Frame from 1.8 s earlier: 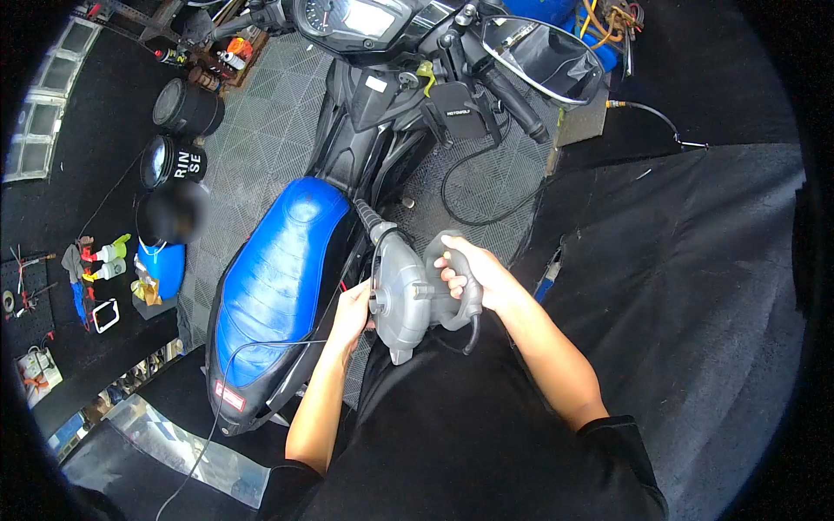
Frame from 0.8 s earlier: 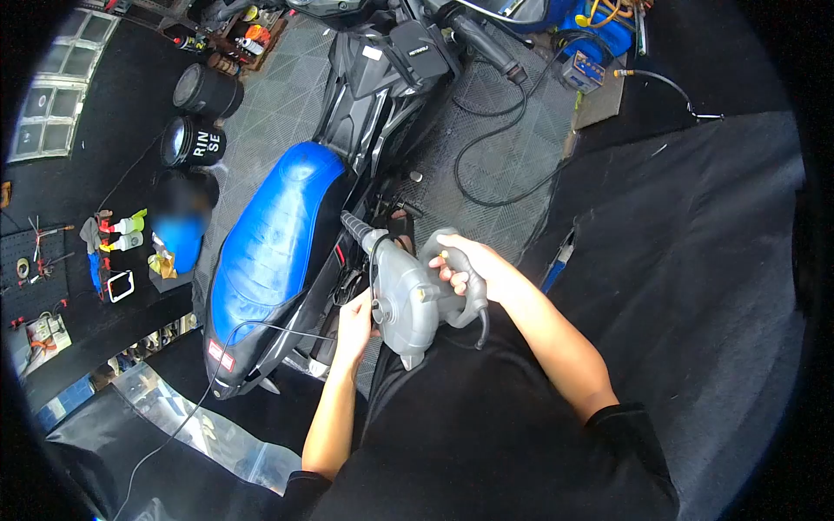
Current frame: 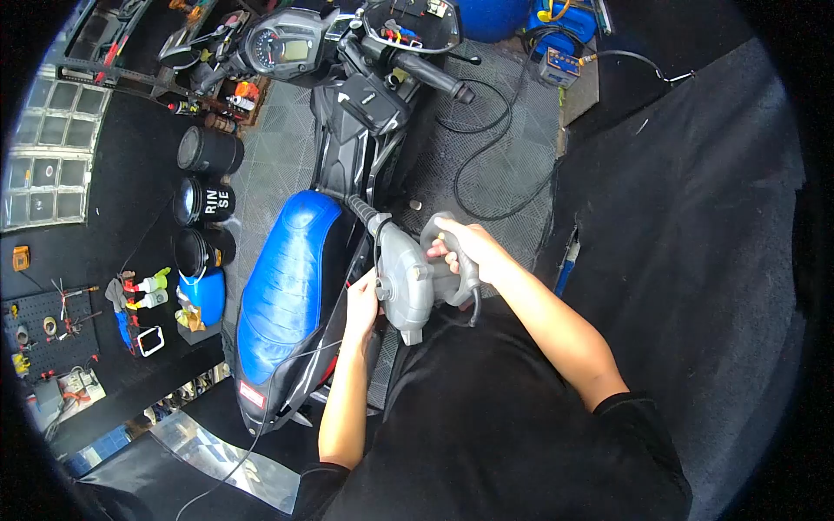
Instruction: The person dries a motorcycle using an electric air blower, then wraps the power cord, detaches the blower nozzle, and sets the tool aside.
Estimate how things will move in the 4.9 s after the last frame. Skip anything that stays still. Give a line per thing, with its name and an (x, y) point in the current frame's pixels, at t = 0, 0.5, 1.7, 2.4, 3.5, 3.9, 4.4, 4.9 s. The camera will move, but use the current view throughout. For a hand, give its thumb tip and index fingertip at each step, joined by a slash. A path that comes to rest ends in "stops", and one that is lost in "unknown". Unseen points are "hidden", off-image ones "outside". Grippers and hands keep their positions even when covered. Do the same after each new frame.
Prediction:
grey electric air blower: (407, 274) (378, 252) (313, 209) (286, 209) (285, 214) (284, 214) (270, 175) (261, 177)
black power cord: (300, 354) (277, 350) (234, 334) (231, 335) (232, 333) (231, 333) (221, 300) (218, 295)
left hand: (376, 272)/(389, 268) (349, 249)/(363, 244) (312, 208)/(325, 209) (298, 213)/(309, 207) (297, 214)/(307, 210) (296, 213)/(307, 207) (281, 174)/(291, 168) (279, 176)/(289, 170)
right hand: (438, 220)/(439, 241) (408, 191)/(408, 215) (316, 153)/(323, 176) (275, 151)/(280, 178) (268, 154)/(275, 177) (266, 158)/(274, 181) (261, 120)/(269, 143) (246, 134)/(255, 153)

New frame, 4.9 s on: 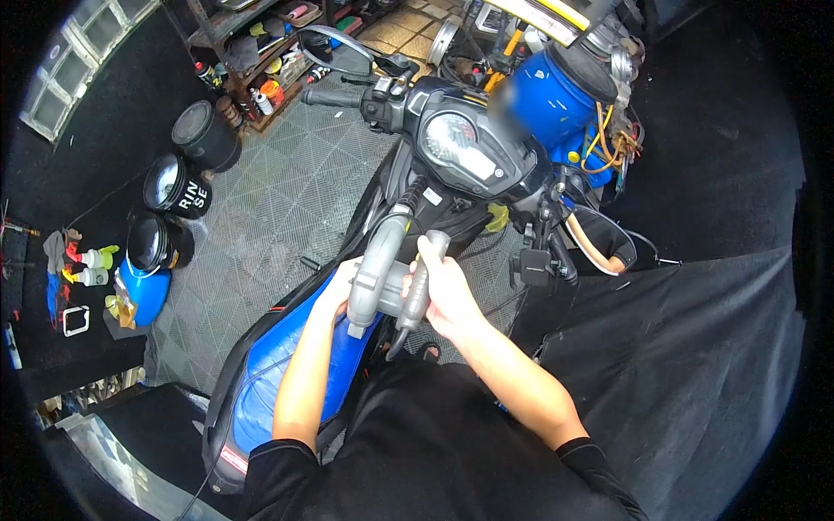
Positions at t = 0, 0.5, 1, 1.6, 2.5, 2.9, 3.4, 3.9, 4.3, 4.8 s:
grey electric air blower: (379, 274) (382, 279) (383, 285) (395, 303) (366, 264) (364, 261) (376, 319) (416, 326) (428, 324) (388, 315)
black power cord: (259, 374) (259, 389) (262, 375) (272, 389) (254, 369) (256, 361) (255, 377) (273, 388) (280, 395) (271, 390)
left hand: (376, 267)/(387, 264) (377, 267)/(385, 258) (378, 273)/(387, 265) (390, 287)/(398, 277) (360, 251)/(367, 241) (358, 245)/(367, 243) (359, 303)/(367, 298) (398, 309)/(409, 304) (408, 300)/(417, 297) (368, 295)/(376, 293)
right hand: (421, 241)/(415, 263) (427, 244)/(419, 265) (430, 253)/(419, 275) (442, 275)/(432, 294) (402, 229)/(395, 250) (396, 233)/(391, 250) (421, 307)/(420, 315) (469, 317)/(461, 325) (479, 312)/(474, 322) (444, 295)/(437, 307)

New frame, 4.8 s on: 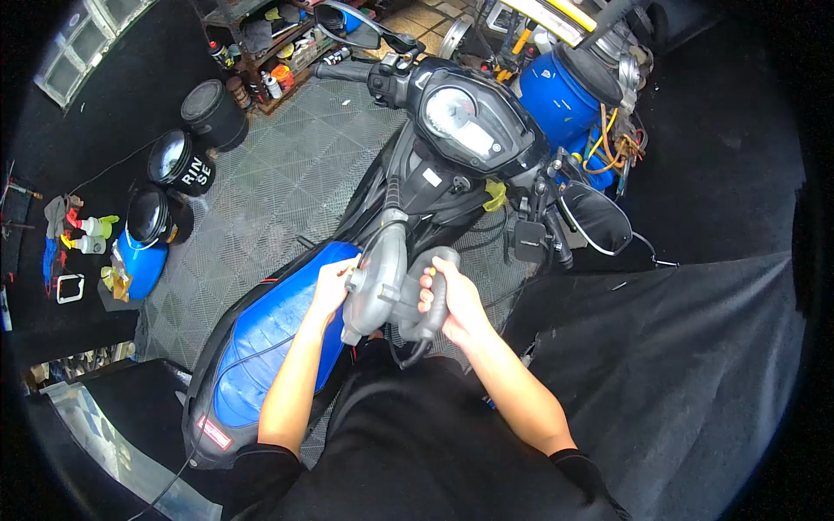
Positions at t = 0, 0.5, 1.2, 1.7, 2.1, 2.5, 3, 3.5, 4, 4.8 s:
grey electric air blower: (379, 283) (386, 283) (448, 356) (485, 384) (490, 408) (470, 420) (431, 479) outside outside outside
black power cord: (254, 354) (252, 351) (288, 386) (365, 445) (376, 487) (355, 479) (310, 494) outside outside outside
left hand: (361, 265)/(369, 263) (364, 263)/(374, 269) (425, 328)/(436, 334) (459, 374)/(461, 369) (467, 411)/(457, 401) (444, 426)/(438, 412) (406, 486)/(401, 471) outside/(345, 520) outside outside
right hand: (436, 260)/(429, 273) (447, 262)/(439, 277) (505, 368)/(500, 348) (533, 371)/(537, 346) (530, 379)/(526, 356) (509, 394)/(500, 382) (458, 463)/(452, 451) outside outside outside

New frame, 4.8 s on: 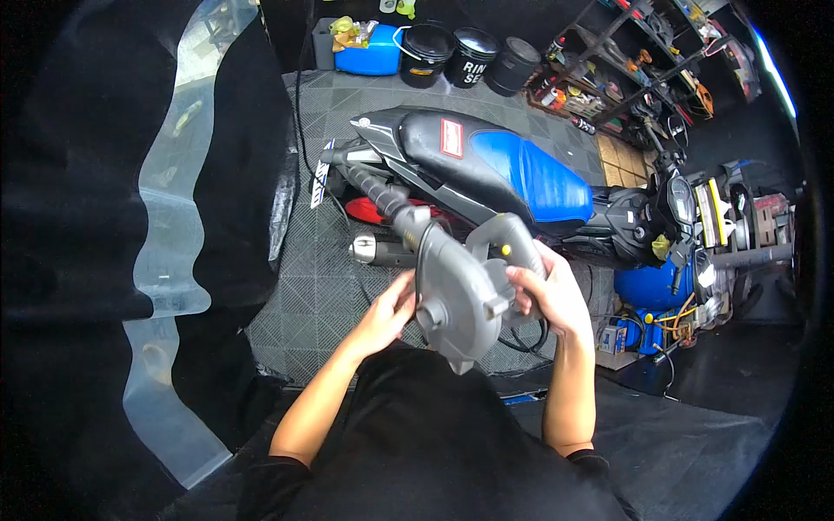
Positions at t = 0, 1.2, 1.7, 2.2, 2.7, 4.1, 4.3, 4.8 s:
grey electric air blower: (456, 289) (466, 313) (342, 265) (299, 254) (296, 266) (367, 314) (365, 328) (438, 323)
black power cord: (357, 271) (377, 336) (286, 295) (246, 279) (242, 290) (241, 293) (250, 300) (291, 313)
left hand: (418, 295)/(416, 270) (387, 337)/(381, 335) (301, 298)/(305, 292) (258, 281)/(262, 275) (253, 287)/(256, 290) (243, 297)/(242, 294) (250, 299)/(248, 297) (289, 319)/(288, 313)
right hand: (508, 271)/(510, 260) (502, 306)/(508, 274) (368, 248)/(393, 225) (320, 239)/(346, 223) (318, 255)/(346, 239) (392, 306)/(408, 308) (391, 315)/(408, 315) (457, 313)/(470, 319)

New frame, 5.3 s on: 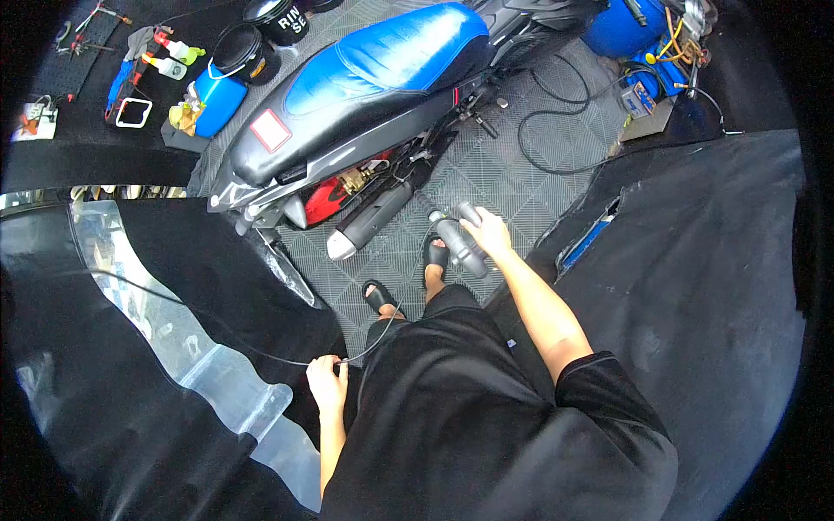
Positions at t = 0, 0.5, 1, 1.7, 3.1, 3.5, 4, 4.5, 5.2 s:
grey electric air blower: (459, 242) (464, 238) (467, 234) (466, 236) (466, 238) (469, 238) (492, 217) (485, 199) (487, 200)
black power cord: (334, 363) (332, 364) (330, 364) (328, 362) (327, 365) (329, 366) (319, 367) stops
left hand: (344, 364)/(337, 363) (355, 359)/(347, 357) (359, 355)/(350, 356) (357, 354)/(349, 355) (358, 355)/(350, 356) (358, 356)/(352, 357) (349, 354)/(342, 354) stops
right hand: (463, 221)/(476, 210) (468, 222)/(479, 210) (469, 219)/(480, 204) (469, 222)/(479, 207) (470, 229)/(482, 216) (473, 229)/(484, 214) (495, 208)/(502, 192) (490, 196)/(493, 174) (490, 196)/(492, 173)

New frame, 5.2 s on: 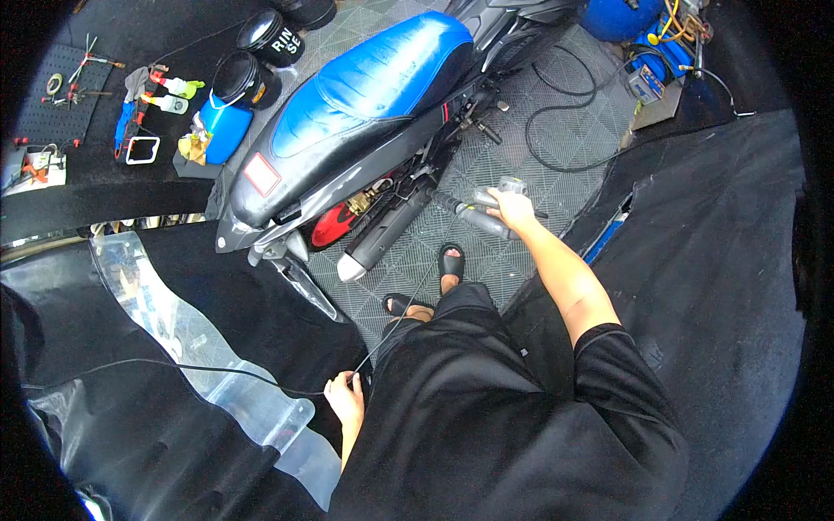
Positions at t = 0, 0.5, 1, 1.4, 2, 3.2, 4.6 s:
grey electric air blower: (485, 218) (483, 219) (482, 221) (481, 221) hidden (486, 216) (494, 197)
black power cord: (331, 391) (331, 391) (327, 390) (327, 390) (328, 390) (319, 387) (322, 373)
left hand: (357, 375)/(352, 376) (356, 375)/(351, 376) (354, 374)/(349, 373) (354, 374)/(349, 374) (354, 374)/(349, 374) (348, 370)/(343, 369) (348, 353)/(342, 352)

